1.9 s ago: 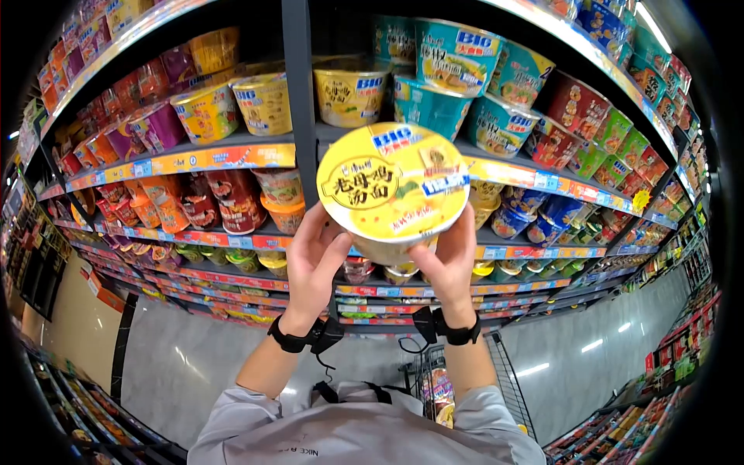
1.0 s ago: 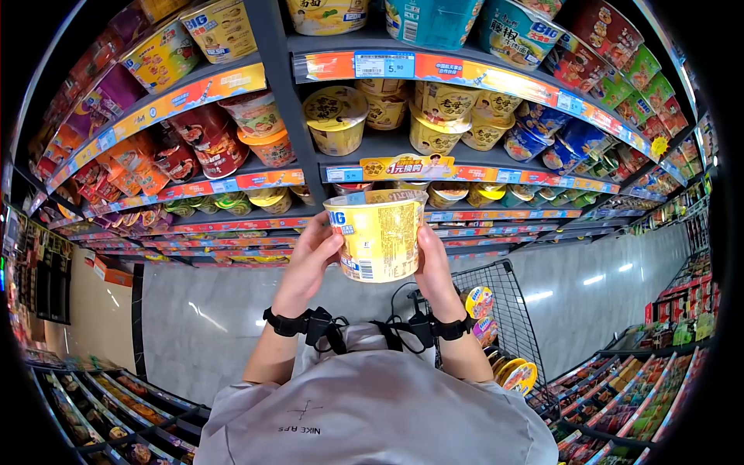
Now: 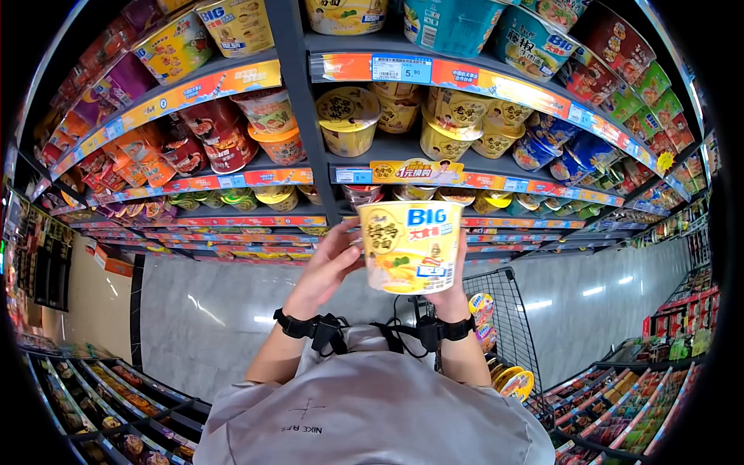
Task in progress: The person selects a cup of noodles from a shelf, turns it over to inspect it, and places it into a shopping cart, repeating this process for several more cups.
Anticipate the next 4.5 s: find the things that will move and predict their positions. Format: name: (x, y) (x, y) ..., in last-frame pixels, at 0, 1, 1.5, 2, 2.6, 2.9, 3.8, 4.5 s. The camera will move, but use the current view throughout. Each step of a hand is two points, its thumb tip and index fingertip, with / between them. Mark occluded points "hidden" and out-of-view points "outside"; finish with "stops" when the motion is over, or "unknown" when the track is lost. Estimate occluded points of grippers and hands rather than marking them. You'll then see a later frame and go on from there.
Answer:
yellow BIG noodle cup: (412, 246) (373, 243) (380, 258) (369, 248) (338, 252) (326, 249) (441, 287) (532, 343)
left hand: (355, 243)/(358, 216) (336, 237)/(344, 219) (347, 259)/(347, 228) (329, 243)/(326, 216) (312, 246)/(300, 205) (292, 232)/(318, 229) (378, 263)/(393, 274) (509, 332)/(507, 325)
right hand: (461, 227)/(416, 217) (424, 232)/(410, 226) (432, 235)/(405, 227) (416, 248)/(408, 225) (395, 274)/(400, 232) (376, 282)/(390, 241) (457, 309)/(464, 289) (508, 350)/(510, 350)

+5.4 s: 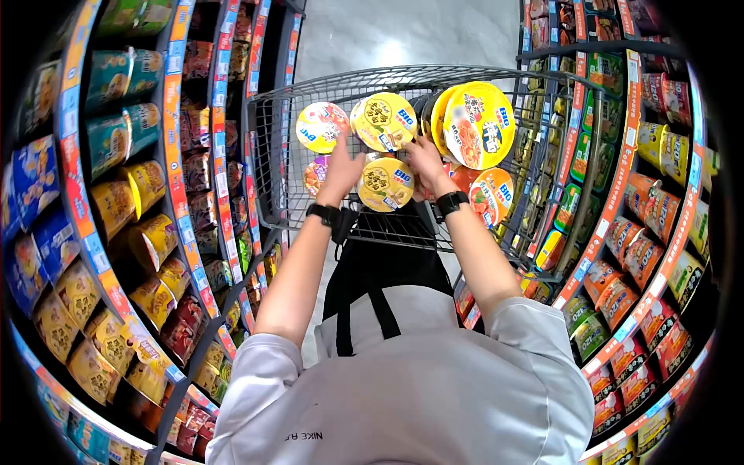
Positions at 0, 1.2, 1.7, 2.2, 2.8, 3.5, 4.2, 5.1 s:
black wire shopping cart: (413, 160) (422, 109) (436, 38) outside outside outside outside (131, 88)
left hand: (364, 152)/(347, 127) (348, 240)/(342, 198) (352, 143)/(343, 106) unknown
right hand: (404, 139)/(401, 132) (447, 242)/(458, 201) (457, 139)/(465, 99) (439, 31)/(448, 21) outside outside outside unknown

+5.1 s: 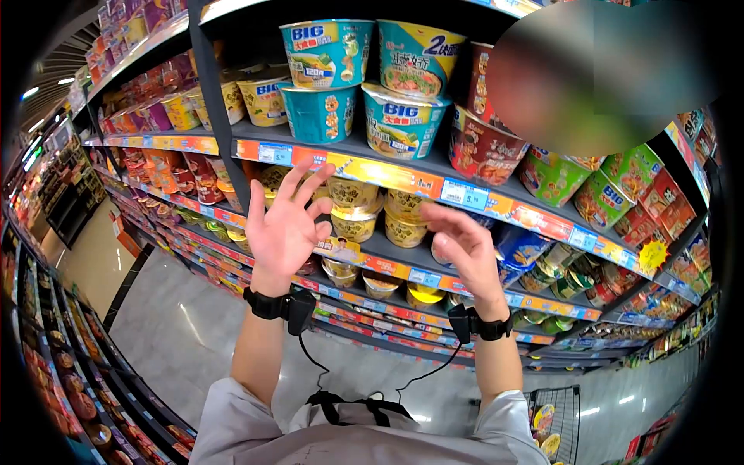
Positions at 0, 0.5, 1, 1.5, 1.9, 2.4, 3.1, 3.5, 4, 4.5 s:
teal BIG noodle cup: (327, 53) (327, 53) (318, 54) (291, 59) (330, 242) (334, 287) (337, 295) (331, 295) (328, 294) (339, 296)
left hand: (249, 176)/(307, 153) (258, 89)/(268, 77) (286, 55)/(281, 44) (239, 91)/(238, 60) (289, 265)/(290, 215) (281, 278)/(300, 258) (296, 286)/(304, 269) (299, 289)/(311, 277) (291, 284)/(308, 275) (293, 289)/(301, 269)
right hand: (435, 238)/(429, 209) (362, 102)/(380, 69) (306, 61)/(335, 41) (279, 101)/(336, 50) (327, 271)/(368, 236) (355, 298)/(362, 278) (365, 295)/(370, 283) (355, 299)/(349, 292) (357, 299)/(345, 292) (379, 295)/(363, 282)

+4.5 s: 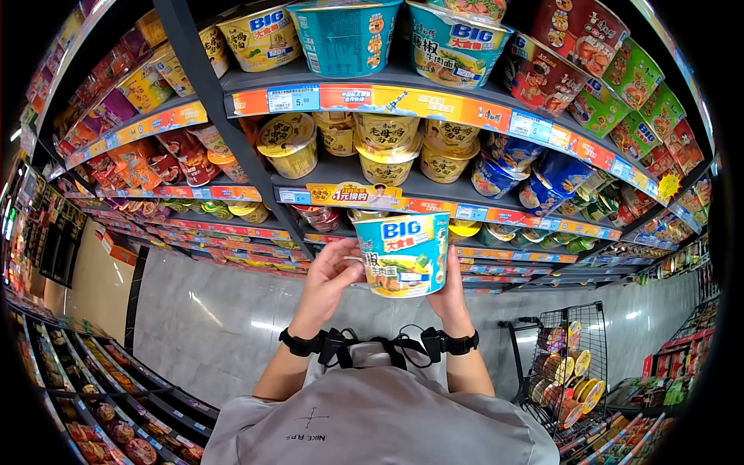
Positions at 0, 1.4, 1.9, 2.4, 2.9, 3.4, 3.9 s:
teal BIG noodle cup: (402, 255) (345, 250) (403, 278) (546, 367) (580, 370) (601, 347) (598, 336)
left hand: (358, 263)/(356, 235) (298, 246)/(329, 245) (348, 263)/(375, 277) (534, 338)/(535, 341) (581, 350)/(577, 346) (602, 334)/(602, 325) (599, 332)/(596, 325)
right hand: (451, 244)/(425, 233) (385, 281)/(388, 247) (435, 304)/(442, 285) (555, 398)/(563, 383) (578, 396)/(577, 388) (597, 365)/(602, 363) (597, 350)/(603, 345)

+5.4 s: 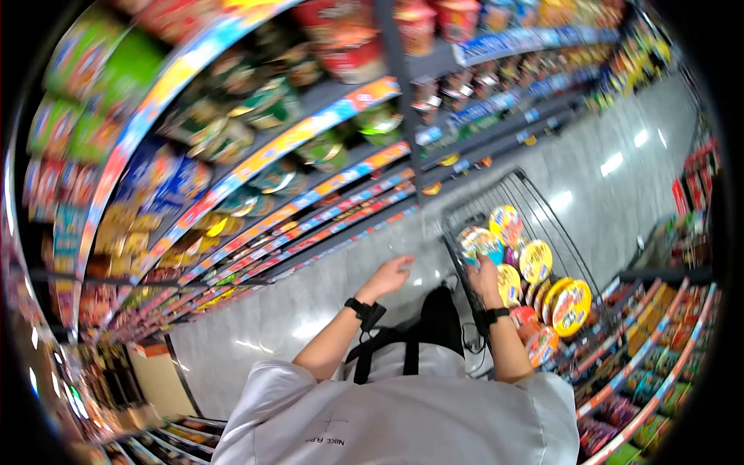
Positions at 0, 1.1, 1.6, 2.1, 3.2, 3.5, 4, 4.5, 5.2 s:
teal and yellow noodle cup marked 2: hidden (37, 223) (37, 223) (37, 226) (106, 285) (140, 295) (151, 290) stops
left hand: (406, 270)/(412, 257) (111, 306)/(106, 293) (54, 264)/(50, 250) (38, 244)/(34, 231) (99, 304)/(102, 278) (132, 303)/(138, 286) (140, 299)/(147, 286) stops
right hand: (470, 261)/(477, 250) (93, 278)/(89, 261) (46, 257)/(37, 235) (41, 236)/(35, 200) (107, 293)/(108, 264) (137, 290)/(143, 271) (153, 281)/(154, 276) (159, 275)/(161, 274) (151, 284)/(156, 272)

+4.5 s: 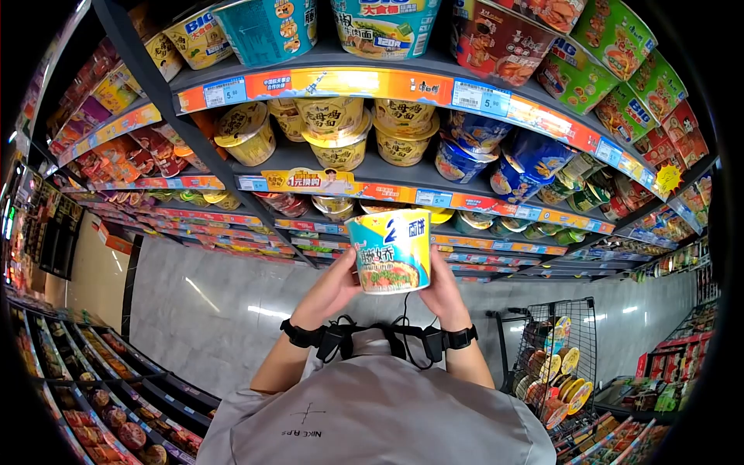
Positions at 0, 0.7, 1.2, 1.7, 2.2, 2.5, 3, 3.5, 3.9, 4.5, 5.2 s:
teal and yellow noodle cup marked 2: (391, 251) (378, 243) (387, 249) (392, 235) (379, 239) (390, 251) (376, 240) (347, 252) (346, 258) (473, 328) (524, 340)
left hand: (352, 245)/(369, 239) (341, 243)/(354, 231) (350, 249)/(348, 227) (350, 240)/(353, 224) (336, 236)/(351, 230) (345, 245)/(347, 226) (337, 253)/(335, 224) (308, 245)/(307, 221) (305, 249)/(320, 245) (458, 329)/(456, 301) (537, 334)/(530, 341)
right hand: (435, 244)/(413, 237) (417, 248)/(409, 230) (427, 239)/(418, 228) (423, 240)/(418, 224) (421, 237)/(413, 226) (432, 239)/(415, 227) (417, 237)/(405, 226) (381, 274)/(381, 254) (374, 272)/(380, 267) (487, 364)/(503, 339) (514, 390)/(539, 370)

